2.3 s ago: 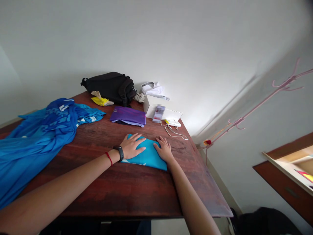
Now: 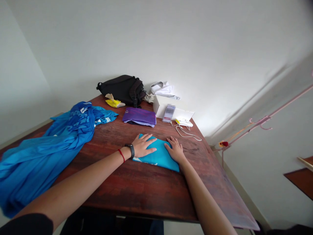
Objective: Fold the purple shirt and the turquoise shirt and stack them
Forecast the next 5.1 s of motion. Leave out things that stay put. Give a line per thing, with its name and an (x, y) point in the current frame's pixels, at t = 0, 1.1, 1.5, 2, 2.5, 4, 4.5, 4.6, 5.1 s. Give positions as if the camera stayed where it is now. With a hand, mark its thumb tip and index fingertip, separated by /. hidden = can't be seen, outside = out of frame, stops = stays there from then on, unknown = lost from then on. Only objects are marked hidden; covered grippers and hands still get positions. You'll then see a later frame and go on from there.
left hand: (156, 149)/(157, 139) (156, 150)/(157, 139) (156, 150)/(157, 140) (156, 150)/(157, 139) (156, 150)/(157, 140) (147, 137)/(148, 132) stops

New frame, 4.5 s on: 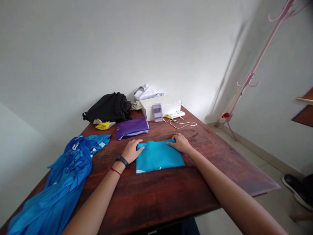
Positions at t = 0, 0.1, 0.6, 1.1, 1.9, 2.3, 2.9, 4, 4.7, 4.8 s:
folded turquoise shirt: (159, 155) (159, 155) (159, 156) (159, 160) (159, 160) (154, 161) (157, 151) (145, 136) (128, 121) (129, 121)
left hand: (143, 147)/(143, 140) (143, 147)/(143, 141) (143, 147)/(142, 139) (145, 147)/(142, 142) (166, 145)/(167, 145) (155, 140)/(159, 143) (145, 138)/(153, 138) (129, 126)/(131, 124) (115, 124)/(114, 122) (115, 126)/(114, 125)
right hand: (168, 142)/(172, 140) (168, 142)/(172, 141) (167, 141)/(172, 140) (165, 140)/(167, 137) (168, 135)/(166, 134) (167, 138)/(163, 141) (164, 143)/(158, 142) (161, 136)/(158, 134) unknown

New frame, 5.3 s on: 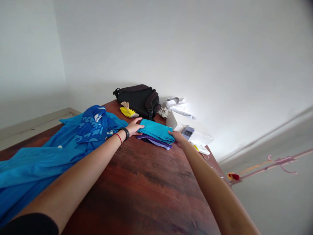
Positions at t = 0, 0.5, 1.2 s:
left hand: (145, 126)/(143, 118) (145, 130)/(147, 123) (152, 133)/(154, 128)
right hand: (167, 131)/(167, 131) (169, 133)/(170, 130) (159, 128)/(162, 125)

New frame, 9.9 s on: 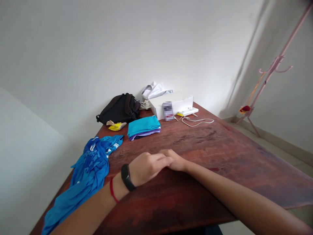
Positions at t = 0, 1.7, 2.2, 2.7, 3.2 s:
blue printed jersey: (89, 172) (90, 185) (119, 205) (137, 211) (120, 204)
left hand: (166, 164)/(172, 162) (96, 142)/(89, 149) (143, 130)/(135, 143) (165, 154)/(162, 161) (147, 210)/(147, 204)
right hand: (158, 161)/(155, 163) (158, 160)/(154, 163) (157, 162)/(152, 154) (159, 160)/(155, 160) (168, 147)/(163, 145)

